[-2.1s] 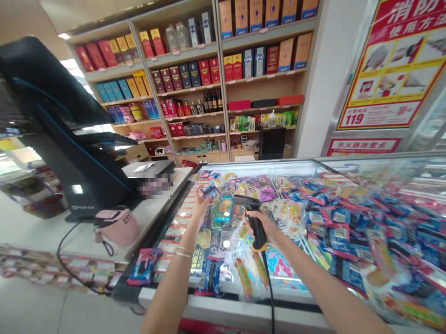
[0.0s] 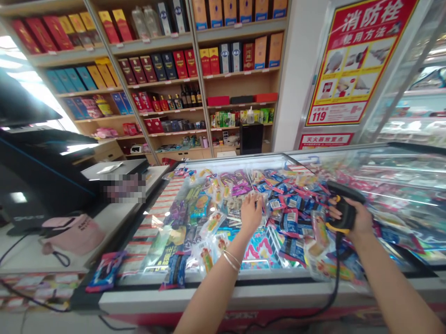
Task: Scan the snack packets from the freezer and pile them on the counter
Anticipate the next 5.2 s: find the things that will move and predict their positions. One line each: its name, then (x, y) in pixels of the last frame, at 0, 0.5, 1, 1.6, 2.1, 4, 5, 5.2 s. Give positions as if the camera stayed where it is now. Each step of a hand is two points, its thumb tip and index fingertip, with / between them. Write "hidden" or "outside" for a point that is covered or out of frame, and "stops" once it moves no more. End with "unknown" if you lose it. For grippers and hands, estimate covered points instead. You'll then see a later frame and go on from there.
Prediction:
black and yellow barcode scanner: (344, 206) (346, 200) (260, 181) (224, 206) (224, 207) (295, 192) (360, 204) (334, 191)
clear packet with yellow snack: hidden (188, 180) (188, 180) (188, 183) hidden hidden (258, 205) (256, 204)
left hand: (260, 198)/(259, 194) (259, 197)/(257, 196) (194, 184)/(194, 181) (198, 179)/(189, 180) unknown
right hand: (343, 199)/(338, 201) (340, 192)/(337, 191) (257, 173)/(253, 176) (219, 199)/(218, 204) (219, 200)/(218, 206) (291, 183)/(285, 185) (355, 192)/(349, 195) (329, 179)/(324, 181)

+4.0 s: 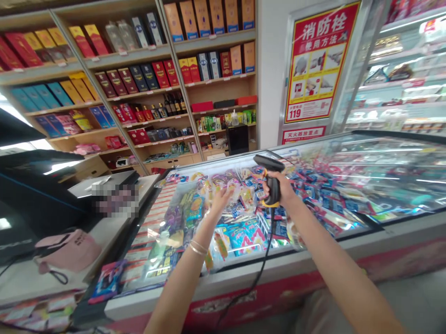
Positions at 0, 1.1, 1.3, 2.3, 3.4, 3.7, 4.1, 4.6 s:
black and yellow barcode scanner: (272, 180) (324, 184) (301, 175) (197, 203) (209, 206) (216, 208) stops
clear packet with yellow snack: hidden (181, 179) (181, 179) (162, 184) (171, 193) (180, 192) stops
right hand: (268, 173)/(263, 176) (320, 175)/(316, 178) (297, 166)/(293, 168) (191, 196)/(191, 204) (203, 198)/(201, 204) (210, 201)/(208, 207) stops

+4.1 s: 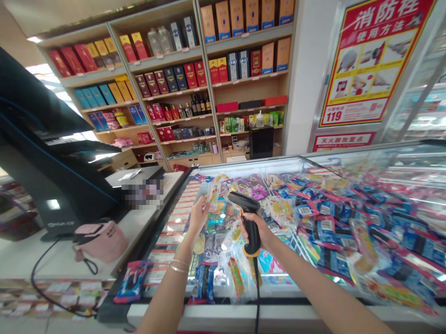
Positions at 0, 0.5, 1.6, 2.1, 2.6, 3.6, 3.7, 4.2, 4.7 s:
black and yellow barcode scanner: (249, 222) (250, 222) (408, 217) (405, 213) (351, 225) (251, 247) stops
clear packet with yellow snack: (210, 194) (210, 194) (281, 206) (285, 203) stops
clear packet with yellow sausage-shaped snack: hidden hidden hidden hidden (238, 194) (204, 207) stops
left hand: (210, 202)/(206, 206) (210, 203)/(206, 206) (303, 217)/(293, 201) (307, 212)/(298, 198) (240, 196)/(240, 190) (200, 208)/(202, 208) (197, 207)/(200, 206) (199, 213)/(195, 211) (195, 212)/(195, 209)
right hand: (243, 214)/(242, 218) (244, 214)/(241, 219) (408, 208)/(402, 208) (403, 204)/(397, 206) unknown

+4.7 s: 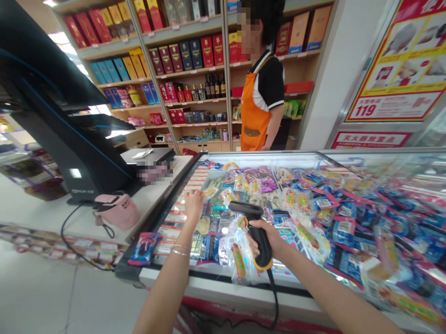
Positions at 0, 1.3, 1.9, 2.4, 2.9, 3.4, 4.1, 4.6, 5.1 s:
black and yellow barcode scanner: (257, 234) (266, 230) (264, 231) (269, 230) (268, 229) stops
clear packet with yellow sausage-shaped snack: (210, 190) (212, 187) (217, 183) (218, 183) (204, 179) (201, 180) (201, 179) (172, 175) (175, 175)
left hand: (202, 195)/(203, 192) (214, 188)/(212, 196) (217, 190)/(214, 196) (216, 190)/(216, 192) (201, 185)/(197, 178) (198, 183)/(195, 178) (195, 183)/(193, 182) (171, 182)/(171, 176) (174, 180)/(174, 177)
right hand: (250, 222)/(242, 228) (258, 225)/(251, 228) (257, 227)/(252, 230) (261, 225)/(254, 227) (261, 222)/(255, 225) (260, 222)/(255, 226) (259, 221)/(255, 226) (259, 222)/(253, 226) (258, 220)/(252, 223)

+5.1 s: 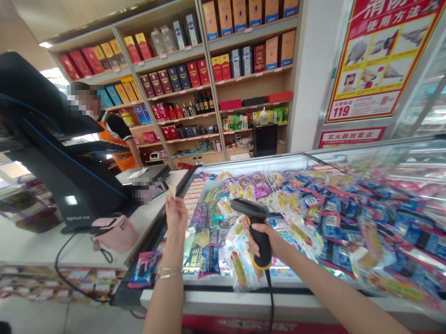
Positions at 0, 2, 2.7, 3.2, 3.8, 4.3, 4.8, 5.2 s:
black and yellow barcode scanner: (259, 231) hidden (300, 212) (240, 230) (244, 228) (245, 228) (258, 216) (354, 208)
clear packet with yellow sausage-shaped snack: (171, 190) (329, 202) (323, 203) stops
clear packet with yellow snack: hidden (240, 191) (230, 196) (210, 206) (208, 200) (210, 200) (210, 192) (281, 181)
left hand: (171, 196)/(170, 193) (320, 206)/(318, 198) (233, 202)/(221, 195) (214, 212)/(208, 210) (213, 205)/(211, 198) (213, 205)/(211, 197) (217, 198)/(208, 187) (284, 186)/(275, 175)

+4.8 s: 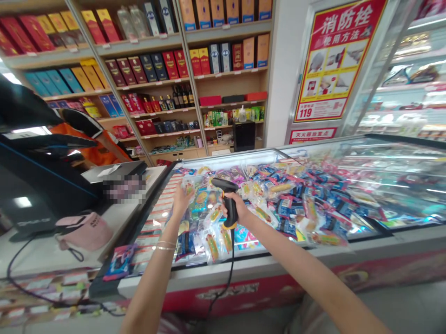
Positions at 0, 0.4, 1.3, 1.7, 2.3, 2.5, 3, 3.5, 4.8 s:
black and yellow barcode scanner: (229, 201) (296, 189) (330, 196) (314, 182) (220, 203) (220, 205) stops
clear packet with yellow snack: (188, 186) (249, 172) (276, 178) stops
clear packet with yellow snack: hidden hidden hidden hidden (199, 198) (200, 198) (195, 195) hidden (192, 191)
left hand: (194, 191)/(186, 181) (252, 176)/(246, 168) (273, 170)/(273, 174) (223, 163)/(224, 162) (203, 203)/(201, 204) (217, 215)/(212, 211) (197, 197)/(191, 201) unknown
right hand: (225, 194)/(223, 199) (293, 181)/(290, 184) (329, 187)/(326, 190) (312, 173)/(309, 174) (216, 196)/(215, 202) (216, 199)/(215, 204) (215, 202)/(213, 208) stops

